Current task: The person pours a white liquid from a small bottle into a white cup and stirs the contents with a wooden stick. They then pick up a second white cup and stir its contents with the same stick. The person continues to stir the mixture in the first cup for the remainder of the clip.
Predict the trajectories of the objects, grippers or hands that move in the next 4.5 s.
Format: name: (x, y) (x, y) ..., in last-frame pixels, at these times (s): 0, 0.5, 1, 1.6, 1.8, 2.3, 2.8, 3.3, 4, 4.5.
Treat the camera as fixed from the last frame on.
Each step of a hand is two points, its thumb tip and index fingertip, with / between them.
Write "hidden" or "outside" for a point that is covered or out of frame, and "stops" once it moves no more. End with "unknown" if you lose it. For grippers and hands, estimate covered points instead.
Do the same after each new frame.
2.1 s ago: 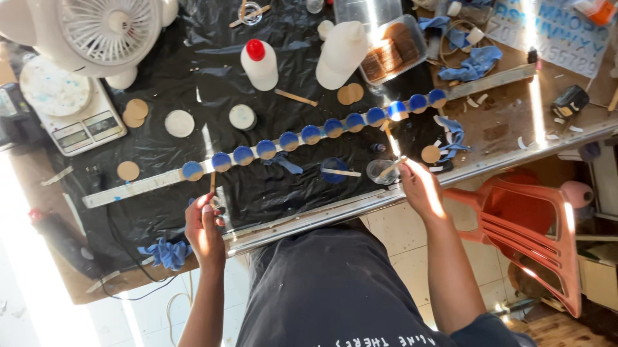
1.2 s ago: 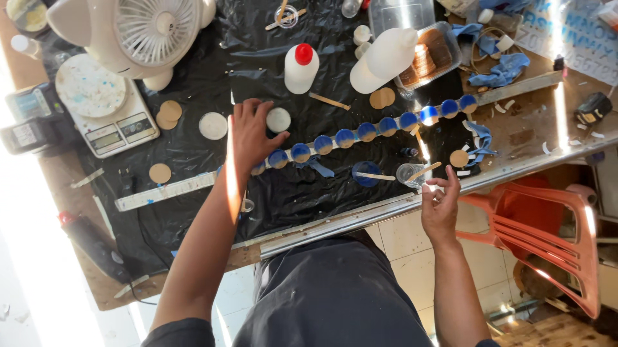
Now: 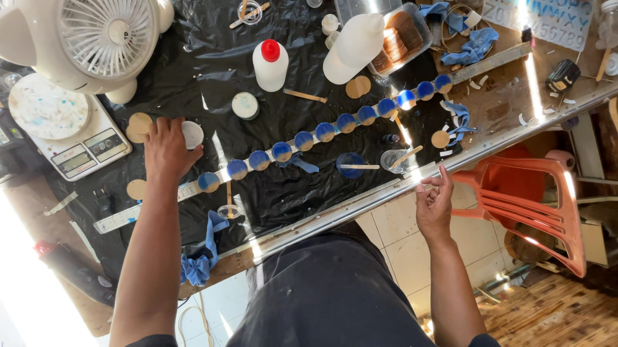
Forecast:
white mixing cup: (190, 135) (257, 167) (307, 193) stops
small white pot with hinged lid: (329, 24) (329, 24) (329, 24) (329, 24) (329, 24) (329, 26) (329, 27) (318, 66) (295, 153) (308, 203)
left hand: (202, 149)/(180, 120) (262, 186)/(253, 147) (307, 205)/(306, 169) (260, 212)/(245, 194) (253, 216)/(239, 199) (318, 25)/(332, 16) (308, 28)/(331, 12) (317, 34)/(325, 12) (300, 175)/(290, 144) (309, 218)/(313, 200)
right hand: (422, 188)/(446, 167) (405, 190)/(424, 168) (388, 199)/(401, 175) (386, 199)/(397, 175) (387, 193)/(397, 171) (392, 170)/(401, 152) (420, 208)/(431, 198) (419, 215)/(430, 203) (331, 196)/(332, 176) (309, 215)/(307, 192)

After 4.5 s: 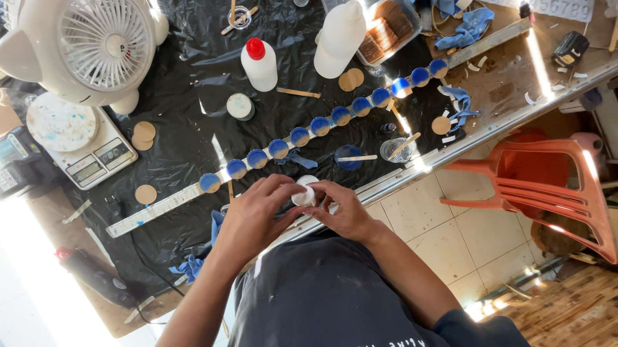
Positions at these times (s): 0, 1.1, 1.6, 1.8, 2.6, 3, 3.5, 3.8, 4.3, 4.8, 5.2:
small white pot with hinged lid: (303, 197) (297, 210) (288, 213) (273, 208) (269, 209) (244, 200) (208, 179) (210, 175) (217, 187) (272, 204) (311, 199)
flat wooden craft stick: (298, 93) (298, 93) (298, 93) (298, 93) (298, 93) (298, 93) (298, 93) (301, 103) (306, 127) (357, 142) (421, 144)
left hand: (302, 210)/(304, 192) (271, 194)/(278, 191) (279, 221)/(284, 205) (264, 216)/(272, 206) (261, 216)/(272, 203) (232, 205)/(255, 189) (198, 185)/(218, 200) (201, 184)/(221, 177) (207, 196)/(230, 179) (262, 212)/(282, 194) (302, 206)/(317, 191)
right hand: (305, 209)/(301, 186) (304, 216)/(298, 198) (299, 223)/(291, 196) (333, 199)/(328, 187) (335, 123)/(328, 116) (293, 83)/(287, 80) (283, 60)/(282, 56) (293, 99)/(295, 97) (300, 115)/(293, 100) (358, 147)/(351, 138) (428, 144)/(423, 144)

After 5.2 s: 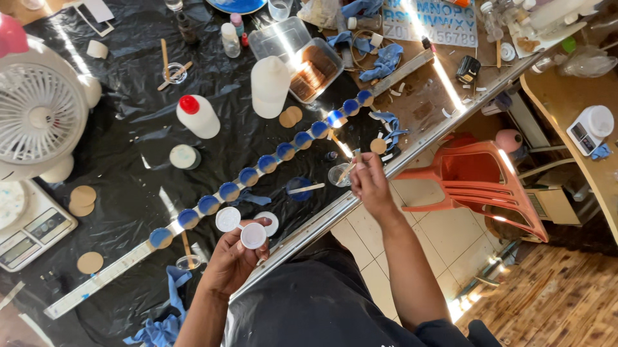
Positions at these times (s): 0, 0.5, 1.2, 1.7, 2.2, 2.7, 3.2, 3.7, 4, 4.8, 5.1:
small white pot with hinged lid: (253, 235) (330, 167) (366, 130) (347, 138) (305, 184) (252, 215) (244, 219) (254, 222) (253, 222) (267, 227) (278, 240)
flat wooden craft stick: (351, 166) (392, 121) (386, 116) stops
long thin wooden skewer: hidden hidden hidden (528, 27) (383, 109) (291, 180) (304, 165) (326, 146) (347, 183) (352, 215) (331, 200)
left hand: (243, 244)/(259, 227) (323, 166)/(332, 161) (369, 122)/(363, 128) (345, 138)/(346, 134) (299, 191)/(307, 180) (241, 227)/(252, 204) (233, 231)/(244, 207) (243, 233)/(254, 211) (241, 233)/(253, 210) (259, 237)/(263, 212) (265, 247)/(267, 222)
right hand: (356, 165)/(353, 165) (404, 115)/(401, 106) (467, 92)/(465, 94) (506, 44)/(498, 48) (375, 130)/(365, 136) (295, 205)/(275, 191) (319, 193)/(308, 186) (326, 186)/(343, 132) (352, 197)/(340, 183) (348, 219)/(328, 220) (341, 197)/(322, 202)

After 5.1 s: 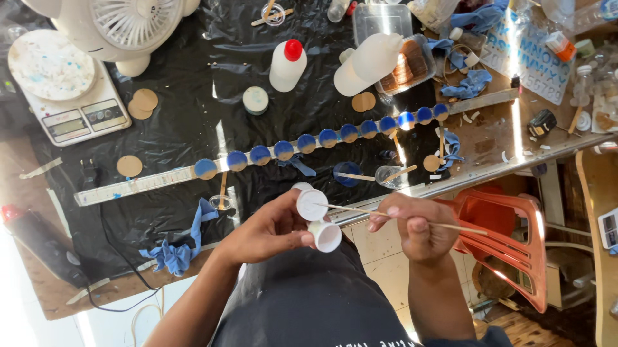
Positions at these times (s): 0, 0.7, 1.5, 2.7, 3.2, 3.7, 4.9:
small white pot with hinged lid: (325, 235) (326, 238) (370, 233) (487, 216) (502, 209) (501, 203) (474, 215)
long thin wooden skewer: (401, 218) (395, 221) (432, 232) (539, 223) (554, 214) (550, 205) (529, 212)
left hand: (311, 237)/(320, 212) (310, 239)/(321, 213) (356, 229)/(367, 216) (476, 211)/(486, 201) (494, 205)/(500, 194) (489, 198)/(501, 187) (463, 212)/(475, 197)
right hand: (415, 220)/(389, 216) (407, 223)/(384, 219) (447, 238)/(421, 230) (558, 233)/(525, 224) (572, 220)/(541, 211) (571, 211)/(538, 204) (550, 217)/(517, 210)

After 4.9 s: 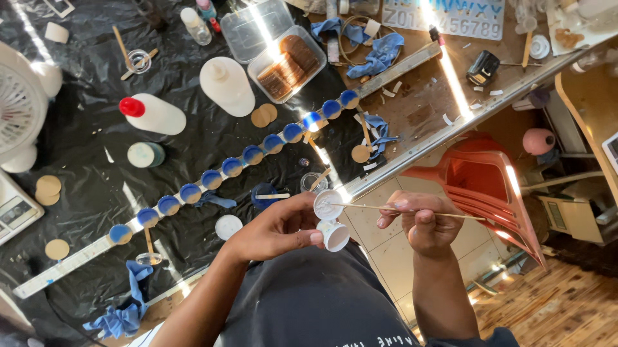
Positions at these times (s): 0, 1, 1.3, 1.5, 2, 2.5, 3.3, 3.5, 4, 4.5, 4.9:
small white pot with hinged lid: (334, 235) (188, 245) (168, 246) (163, 242) (121, 177) (104, 185) stops
long thin wooden skewer: (408, 211) (222, 208) (156, 244) (150, 242) (253, 259) (257, 244) (281, 225) (279, 225) (282, 226) (281, 228) (278, 223)
left hand: (321, 236)/(335, 213) (162, 255)/(174, 228) (147, 248)/(172, 226) (160, 248)/(174, 224) (115, 178)/(102, 177) (155, 218)/(144, 211) (232, 244)/(219, 217) (232, 243)/(219, 217) (231, 244)/(219, 217) stops
right hand: (425, 214)/(398, 210) (229, 274)/(222, 217) (165, 294)/(145, 255) (158, 284)/(138, 248) (248, 263)/(242, 254) (260, 256)/(249, 244) (276, 226)/(271, 224) (274, 224)/(268, 223) (277, 229)/(273, 225) (277, 230)/(273, 228) (273, 225)/(269, 221)

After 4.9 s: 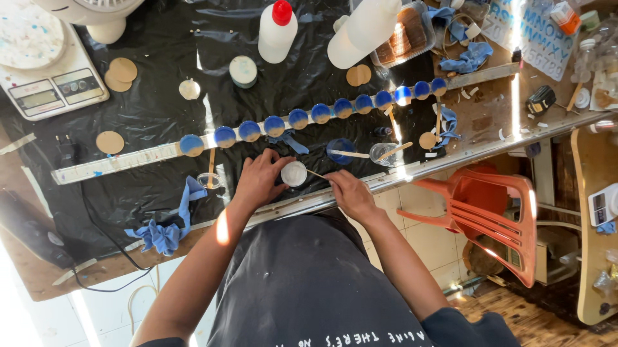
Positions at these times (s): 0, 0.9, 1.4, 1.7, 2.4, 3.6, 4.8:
wooden craft stick with blue-stained tip: (351, 154) (351, 154) (351, 154) (351, 154) (351, 154) (349, 153) (340, 162)

